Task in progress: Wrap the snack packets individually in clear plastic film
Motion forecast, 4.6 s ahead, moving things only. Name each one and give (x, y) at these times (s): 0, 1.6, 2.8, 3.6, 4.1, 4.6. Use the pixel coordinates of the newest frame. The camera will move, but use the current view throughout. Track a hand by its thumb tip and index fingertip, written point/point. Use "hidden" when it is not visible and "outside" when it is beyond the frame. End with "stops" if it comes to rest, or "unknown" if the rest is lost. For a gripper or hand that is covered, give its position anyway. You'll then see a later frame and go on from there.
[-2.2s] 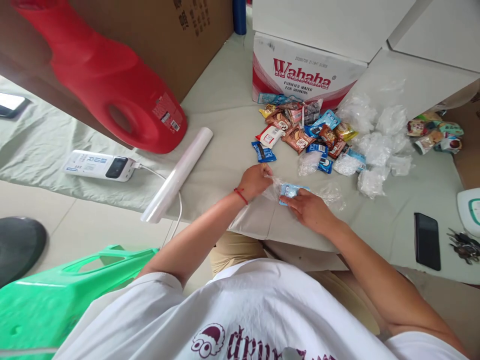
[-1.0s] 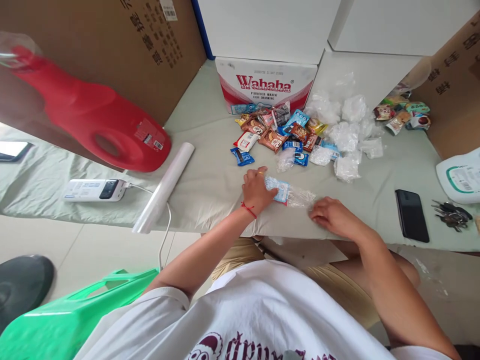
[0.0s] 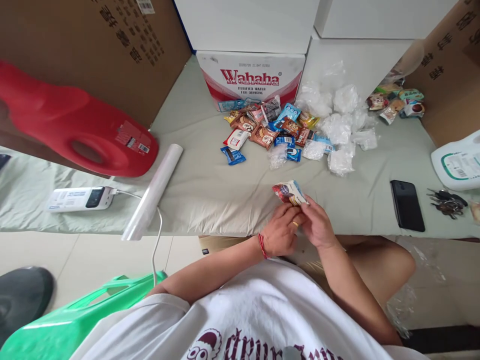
large clear plastic film sheet: (341, 160) (341, 160) (363, 175) (303, 210) (301, 206) (298, 201)
left hand: (294, 232)/(307, 217) (307, 194)/(317, 192) unknown
right hand: (300, 203)/(292, 194) (411, 107)/(406, 113) (354, 189)/(363, 190) (315, 210)/(319, 216) (315, 202)/(319, 210) unknown

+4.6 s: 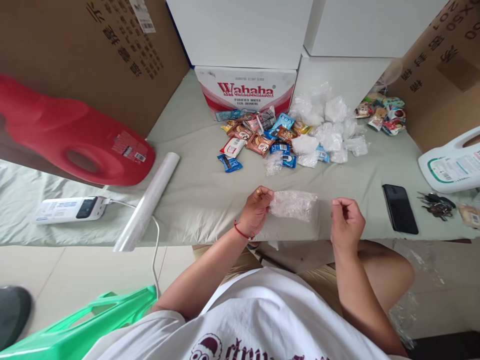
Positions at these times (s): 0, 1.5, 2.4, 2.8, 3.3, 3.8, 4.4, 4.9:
large clear plastic film sheet: (294, 206) (281, 208) (289, 202) (295, 208) (287, 209) (275, 205) (243, 215) (238, 209)
left hand: (277, 192)/(270, 197) (281, 208)/(273, 206) (273, 202)/(263, 192) (284, 201)/(288, 201) (249, 181)/(248, 191) (252, 187)/(252, 199) (210, 212)/(204, 206) (246, 231)/(252, 233)

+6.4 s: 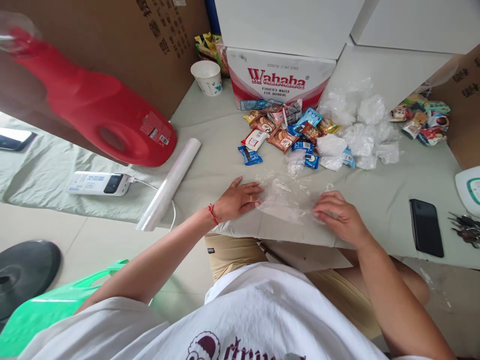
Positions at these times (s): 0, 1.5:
left hand: (257, 203)/(264, 204) (253, 199)/(245, 202)
right hand: (316, 213)/(309, 215) (271, 258)/(259, 265)

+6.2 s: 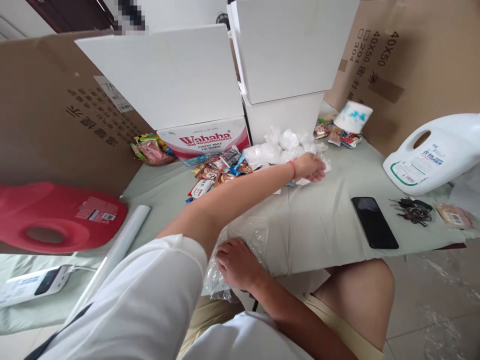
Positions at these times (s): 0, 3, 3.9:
white paper cup: (353, 117) (308, 128) (308, 128)
translucent pink bowl: hidden (140, 150) (123, 186)
bunch of colorful snack packets: hidden (134, 143) (135, 175)
left hand: (325, 168)/(319, 164) (213, 254)/(214, 253) (210, 254)/(219, 248)
right hand: (218, 262)/(218, 263) (263, 139)/(259, 136) (149, 195)/(152, 195)

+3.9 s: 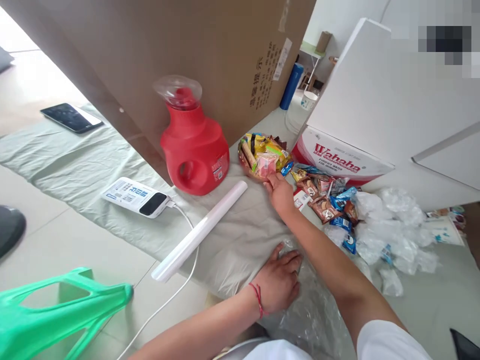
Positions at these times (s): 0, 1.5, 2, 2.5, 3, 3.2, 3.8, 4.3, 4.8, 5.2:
large clear plastic film sheet: (307, 310) (307, 310) (307, 310) (307, 310) (310, 287) (313, 293) (325, 303) (323, 311) stops
translucent pink bowl: (263, 166) (479, 275) (472, 259) (465, 242) (476, 253) stops
bunch of colorful snack packets: (265, 156) (337, 193) stops
yellow snack packet: hidden (318, 225) (318, 225) (318, 225) (318, 225) (318, 225) (318, 225) (321, 225) (311, 291) (313, 291)
left hand: (302, 288)/(300, 280) (300, 278)/(312, 262) (301, 276)/(320, 258) (293, 283)/(311, 259) (290, 297)/(299, 275) (264, 289)/(283, 268) (303, 273)/(306, 256) (300, 277)/(303, 253) (295, 270)/(303, 255) (294, 270)/(303, 254)
right hand: (267, 182)/(264, 181) (472, 289)/(474, 291) unknown

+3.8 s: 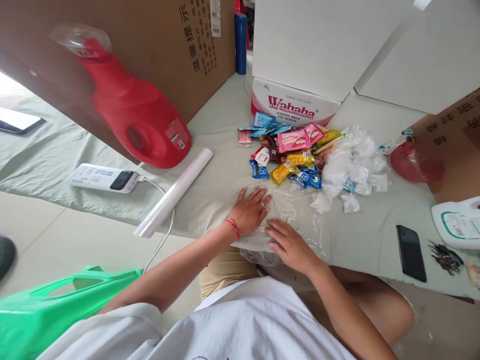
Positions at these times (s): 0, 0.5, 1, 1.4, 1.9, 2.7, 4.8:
yellow snack packet: (282, 172) (282, 170) (278, 221) stops
dark blue snack packet: (299, 178) (299, 178) (299, 178) (299, 176) (310, 193) (335, 197) (281, 227)
left hand: (270, 209)/(273, 198) (269, 214)/(271, 197) (263, 208)/(270, 198) (263, 210)/(271, 197) (263, 211)/(271, 197) (260, 207)/(269, 197) (277, 233)/(282, 228)
right hand: (270, 242)/(259, 231) (290, 173)/(286, 161) (281, 231)/(278, 212) (302, 183)/(303, 171) (314, 203)/(319, 186) (332, 207)/(338, 200) (368, 156)/(374, 155)

